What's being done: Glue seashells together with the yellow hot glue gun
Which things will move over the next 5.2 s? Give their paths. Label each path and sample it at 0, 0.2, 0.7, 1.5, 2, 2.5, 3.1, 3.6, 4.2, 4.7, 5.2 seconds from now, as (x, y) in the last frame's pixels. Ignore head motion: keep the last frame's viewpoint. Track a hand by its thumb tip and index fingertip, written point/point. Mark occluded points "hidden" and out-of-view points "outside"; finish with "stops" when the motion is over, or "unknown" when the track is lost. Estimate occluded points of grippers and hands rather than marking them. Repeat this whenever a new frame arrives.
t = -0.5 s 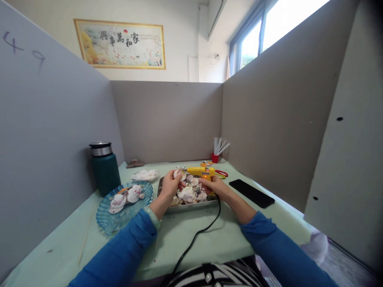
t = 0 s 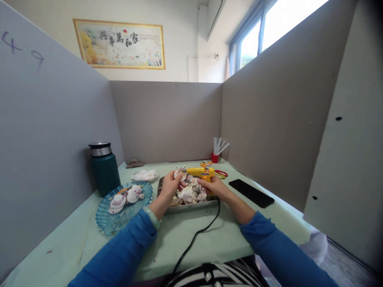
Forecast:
right hand: (196, 181)/(202, 185) (197, 181)/(201, 182) (197, 180)/(201, 183) (198, 181)/(198, 178) (198, 181)/(198, 178) (198, 180)/(198, 177) (197, 181)/(197, 180) stops

